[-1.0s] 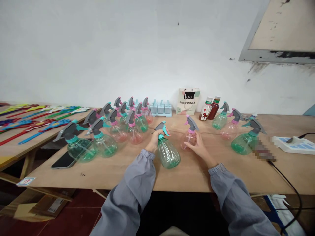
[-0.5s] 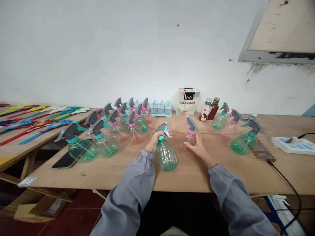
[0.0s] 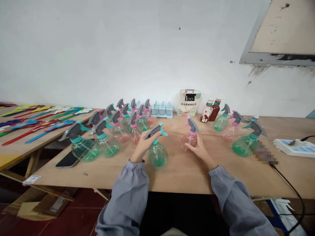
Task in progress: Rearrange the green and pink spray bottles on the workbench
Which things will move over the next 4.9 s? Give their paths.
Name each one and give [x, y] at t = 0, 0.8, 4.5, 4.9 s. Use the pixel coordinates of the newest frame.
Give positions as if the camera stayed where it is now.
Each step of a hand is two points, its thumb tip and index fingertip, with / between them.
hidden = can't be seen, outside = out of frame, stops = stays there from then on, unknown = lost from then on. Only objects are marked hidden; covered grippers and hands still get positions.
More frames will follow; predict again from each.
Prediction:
green spray bottle: [157, 150] [125, 143] stops
pink spray bottle: [190, 138] [190, 138] [172, 148] [165, 142]
green spray bottle: [247, 143] [247, 143] [192, 140] [192, 139]
left hand: [160, 132]/[160, 132] [123, 133]/[108, 128] [171, 133]/[172, 130] [170, 132]/[171, 128]

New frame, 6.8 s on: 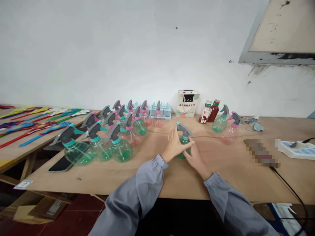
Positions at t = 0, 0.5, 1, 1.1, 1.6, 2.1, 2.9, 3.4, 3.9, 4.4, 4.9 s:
green spray bottle: [184, 144] [167, 149] [160, 157] [160, 159] [160, 164] [161, 163] [160, 161] [150, 150] [153, 137] [156, 127] [152, 126]
pink spray bottle: [230, 132] [223, 133] [218, 133] [208, 139] [197, 142] [197, 142] [197, 142] [197, 142] [196, 141] [195, 141] [186, 142]
left hand: [191, 142]/[178, 124] [170, 133]/[170, 125] [167, 132]/[169, 131] [167, 135]/[169, 133] [164, 140]/[168, 136] [163, 139]/[167, 136] [162, 139]/[165, 137] [159, 132]/[158, 131] [158, 135]/[149, 132] [162, 124]/[151, 120] [192, 142]/[180, 123]

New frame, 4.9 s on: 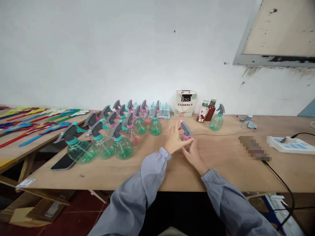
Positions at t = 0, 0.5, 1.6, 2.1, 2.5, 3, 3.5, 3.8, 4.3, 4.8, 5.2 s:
pink spray bottle: [185, 139] [166, 143] [164, 149] [165, 152] [167, 150] [165, 149] [151, 140] [149, 135] [151, 133] stops
light green spray bottle: [217, 120] [217, 120] [188, 137] [187, 138] stops
left hand: [190, 138]/[178, 121] [171, 132]/[173, 130] [161, 135]/[165, 131] [162, 135]/[164, 135] [161, 136]/[162, 133] [163, 136]/[164, 134] [155, 127]/[157, 124] [154, 123]/[152, 121] [159, 120]/[142, 112] [157, 122]/[144, 115] [158, 131]/[151, 127]
right hand: [181, 146]/[187, 136] [183, 145]/[188, 133] [189, 141]/[194, 132] [188, 141]/[194, 133] [188, 141]/[193, 133] [188, 142]/[193, 133] [188, 142]/[193, 133] [188, 142]/[193, 133] [187, 142]/[192, 133] [187, 140]/[193, 131] [182, 127]/[180, 121]

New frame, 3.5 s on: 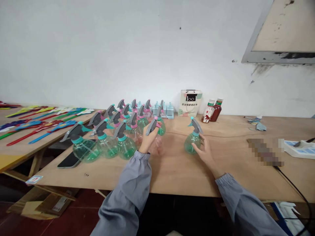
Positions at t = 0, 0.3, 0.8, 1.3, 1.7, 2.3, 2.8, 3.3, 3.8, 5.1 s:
pink spray bottle: [155, 141] [152, 136] [154, 134] stops
light green spray bottle: [192, 140] [192, 140] [192, 140] [192, 141] [192, 141] [195, 154] [193, 155] [189, 155] [188, 154] [222, 141]
left hand: [159, 127]/[161, 125] [158, 123]/[156, 122] [163, 120]/[145, 112] [161, 123]/[148, 115] [162, 132]/[154, 128] stops
right hand: [193, 143]/[198, 135] [193, 144]/[198, 135] [192, 144]/[197, 135] [192, 142]/[198, 133] [187, 128]/[185, 122] [199, 121]/[192, 128] [195, 125]/[189, 130] [192, 131]/[188, 131] [189, 132]/[186, 130] [217, 146]/[229, 140]

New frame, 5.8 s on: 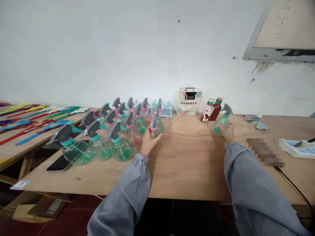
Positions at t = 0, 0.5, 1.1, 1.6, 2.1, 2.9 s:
green spray bottle: [159, 124] [159, 124] [159, 124] [159, 124] [163, 135] [163, 136]
pink spray bottle: [154, 133] [167, 137] [186, 149] [187, 152] [185, 155] [180, 157]
light green spray bottle: [223, 131] [223, 122] stops
left hand: [161, 134]/[154, 130] [170, 145]/[166, 130] [176, 143]/[170, 131] [164, 129]/[156, 120] [168, 142]/[161, 130] [168, 143]/[161, 130]

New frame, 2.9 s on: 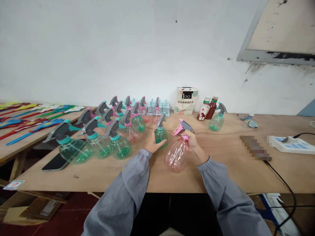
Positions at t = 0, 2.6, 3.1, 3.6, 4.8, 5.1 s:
pink spray bottle: [157, 113] [157, 113] [157, 113] [157, 113] [158, 130] [155, 137]
green spray bottle: [160, 134] [161, 134] [161, 133] [176, 143] [182, 148] [180, 148]
pink spray bottle: [178, 152] hidden [226, 126] stops
left hand: [165, 140]/[159, 128] [165, 140]/[159, 128] [165, 141]/[159, 127] [181, 155]/[172, 141] [161, 132]/[157, 127] [161, 139]/[154, 132]

